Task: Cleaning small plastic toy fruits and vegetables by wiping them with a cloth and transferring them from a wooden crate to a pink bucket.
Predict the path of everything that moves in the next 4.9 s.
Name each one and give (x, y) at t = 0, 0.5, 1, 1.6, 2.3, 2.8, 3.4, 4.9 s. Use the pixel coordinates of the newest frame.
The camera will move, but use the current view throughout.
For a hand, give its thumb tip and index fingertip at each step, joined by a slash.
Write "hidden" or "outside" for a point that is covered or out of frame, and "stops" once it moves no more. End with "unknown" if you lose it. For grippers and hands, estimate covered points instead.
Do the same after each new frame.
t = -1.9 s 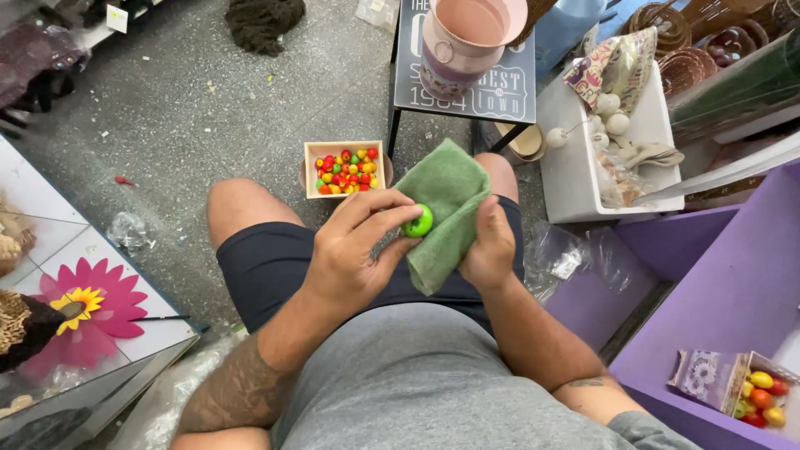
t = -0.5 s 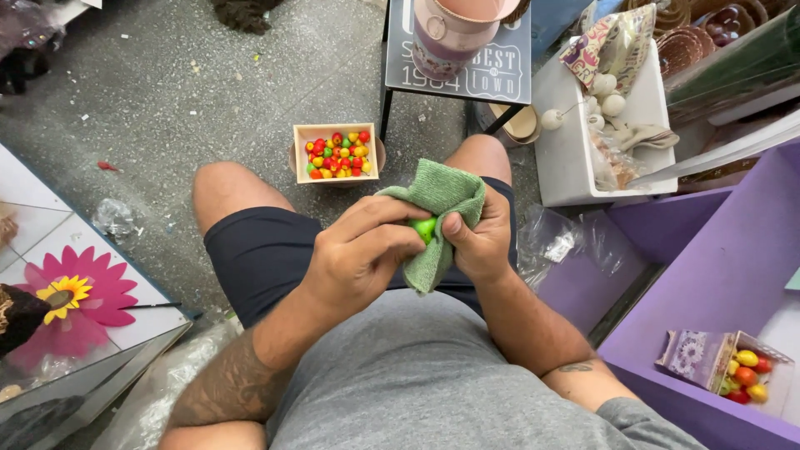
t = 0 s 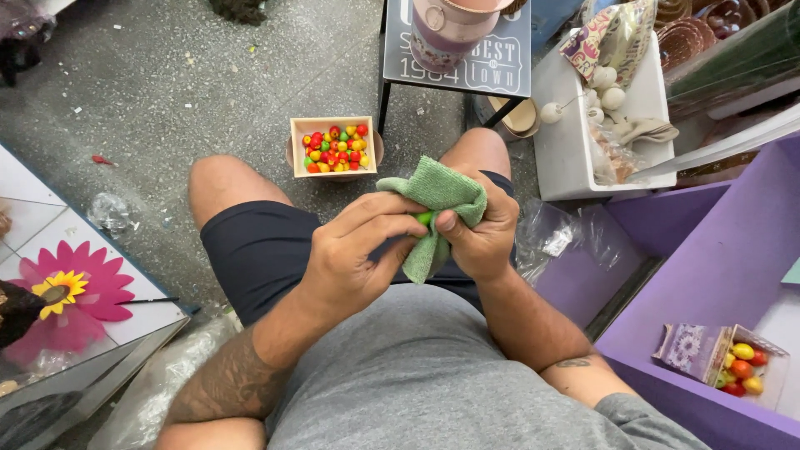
green cleaning cloth: (440, 206) (442, 204) (435, 190) (437, 202) (435, 202) (434, 189) (422, 197) (390, 136)
bright green toy apple: (422, 220) (423, 225) (412, 209) (414, 209) (411, 217) (420, 209) (415, 208) (350, 87)
left hand: (425, 228)/(430, 227) (424, 231)/(420, 239) (406, 223)/(400, 195) (400, 217)/(406, 190) (395, 214)/(406, 196) (408, 219)/(408, 185) (413, 215)/(417, 191) (357, 98)/(351, 70)
right hand: (441, 208)/(442, 199) (462, 209)/(449, 210) (447, 219)/(443, 218) (448, 193)/(444, 203) (426, 235)/(434, 216) (460, 203)/(444, 212) (438, 197)/(437, 213) (401, 105)/(401, 129)

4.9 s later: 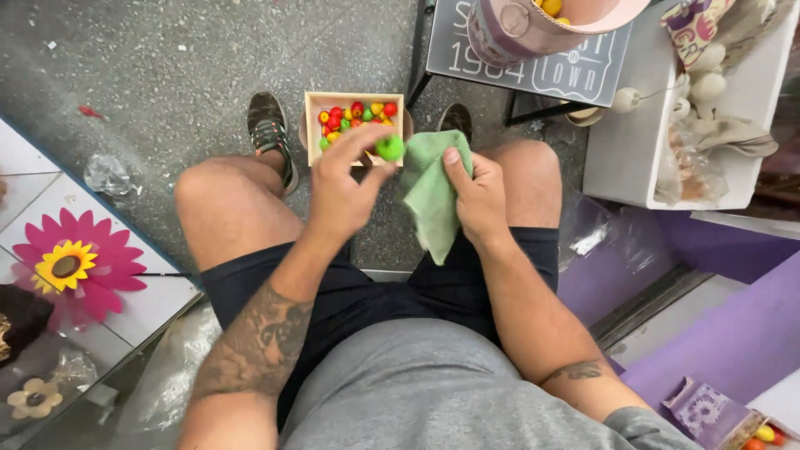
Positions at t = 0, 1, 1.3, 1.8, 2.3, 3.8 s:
green cleaning cloth: (432, 188) (531, 185) (525, 185) (518, 171) (451, 203) (471, 386)
yellow toy fruit: hidden hidden hidden outside (495, 207) (451, 364)
left hand: (398, 160)/(393, 128) outside (531, 25)/(530, 21) outside (494, 213)/(497, 197) (453, 386)/(443, 336)
right hand: (451, 149)/(447, 179) (524, 153)/(497, 152) (536, 155)/(511, 149) (535, 141)/(513, 129) (478, 177)/(460, 160) (489, 351)/(477, 341)

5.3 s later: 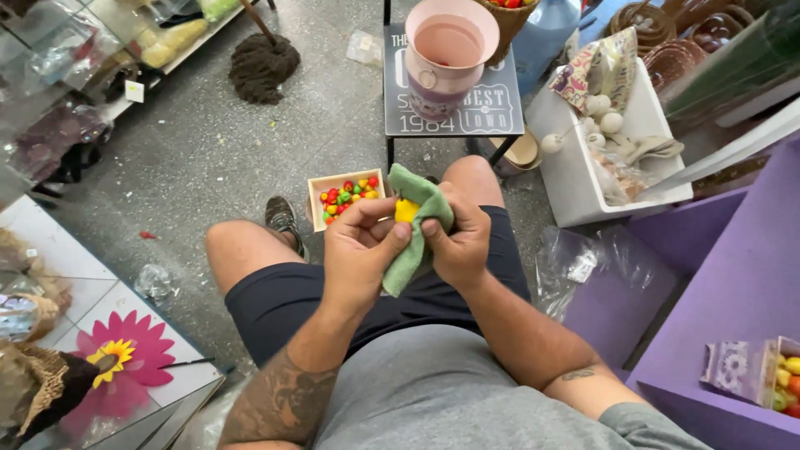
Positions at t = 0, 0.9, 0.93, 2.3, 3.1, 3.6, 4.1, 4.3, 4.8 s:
green cleaning cloth: (416, 225) (427, 225) (427, 225) (402, 201) (476, 160) (461, 187) (453, 177) (456, 153) (454, 129)
yellow toy fruit: (405, 211) (418, 218) (419, 218) (393, 198) hidden hidden hidden hidden hidden
left hand: (407, 224)/(397, 199) (405, 225)/(413, 212) (406, 225)/(414, 211) (388, 190)/(393, 190) (350, 193)/(341, 193) (449, 46)/(438, 41) (428, 83)/(429, 78) (430, 66)/(434, 67) (453, 76)/(448, 50)
right hand: (426, 218)/(421, 218) (430, 231)/(434, 222) (432, 230)/(435, 220) (394, 212)/(402, 183) (427, 155)/(419, 160) (491, 167)/(480, 170) (500, 165)/(489, 164) (485, 114)/(474, 114) (457, 93)/(445, 93)

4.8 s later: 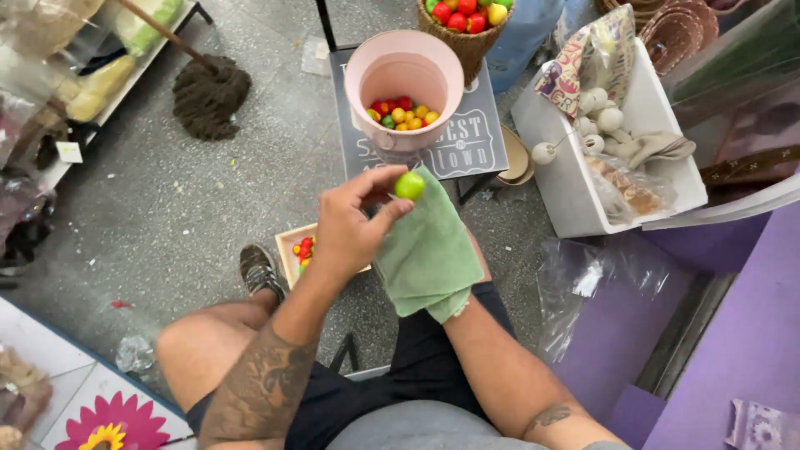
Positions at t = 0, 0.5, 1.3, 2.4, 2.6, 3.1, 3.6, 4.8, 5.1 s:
green cleaning cloth: (425, 247) (373, 362) outside outside outside outside outside outside outside
lime green toy apple: (409, 186) (346, 355) outside outside outside outside outside outside outside
left hand: (413, 202)/(404, 166) (351, 372)/(337, 335) outside outside/(340, 430) outside outside outside/(344, 415) outside outside
right hand: (423, 207)/(410, 195) (384, 328)/(375, 321) (373, 421)/(360, 427) outside/(366, 446) outside outside/(371, 421) outside/(366, 440) (414, 427)/(398, 407) outside/(384, 423)

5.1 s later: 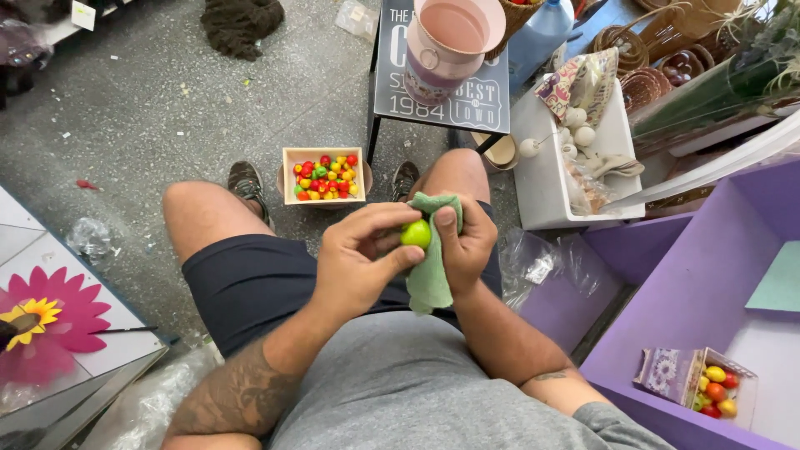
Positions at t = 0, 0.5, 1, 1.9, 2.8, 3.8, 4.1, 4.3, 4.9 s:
green cleaning cloth: (431, 256) (419, 257) (437, 245) (385, 156) (349, 83) (335, 89) (341, 90) stops
lime green toy apple: (416, 234) (419, 234) (413, 226) (370, 123) (338, 53) (329, 64) (345, 59) (350, 50) (336, 52)
left hand: (425, 251)/(417, 214) (420, 240)/(417, 218) (426, 248)/(402, 205) (375, 128)/(363, 112) (316, 77)/(305, 45) (300, 49)/(320, 23) (318, 60)/(320, 34) (335, 64)/(337, 50) (326, 44)/(327, 42)
right hand: (448, 205)/(430, 201) (427, 265)/(431, 222) (455, 195)/(427, 209) (377, 114)/(371, 102) (339, 47)/(335, 51) (322, 67)/(319, 61) (333, 61)/(333, 59) (343, 52)/(342, 50) (342, 42)/(344, 50)

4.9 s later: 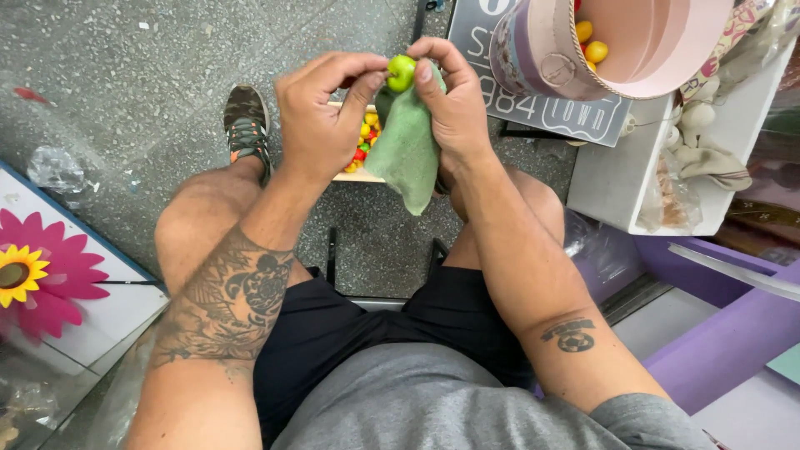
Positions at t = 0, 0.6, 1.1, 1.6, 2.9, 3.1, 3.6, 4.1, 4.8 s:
lime green toy apple: (400, 72) (412, 61) (407, 65) (402, 65) (401, 65) (399, 65) (397, 66) (401, 57) (406, 55)
left hand: (387, 72)/(389, 65) (395, 77)/(387, 80) (391, 78)/(375, 68) (385, 74)/(371, 74) (384, 77)/(368, 77) (384, 78)/(371, 76) (381, 79)/(373, 81) (386, 83)/(374, 73) (382, 73)/(379, 76)
right hand: (417, 66)/(414, 58) (432, 52)/(413, 43) (426, 56)/(408, 43) (418, 64)/(405, 43) (412, 63)/(404, 42) (410, 64)/(403, 43) (404, 66)/(401, 46) (404, 57)/(400, 34) (417, 51)/(417, 54)

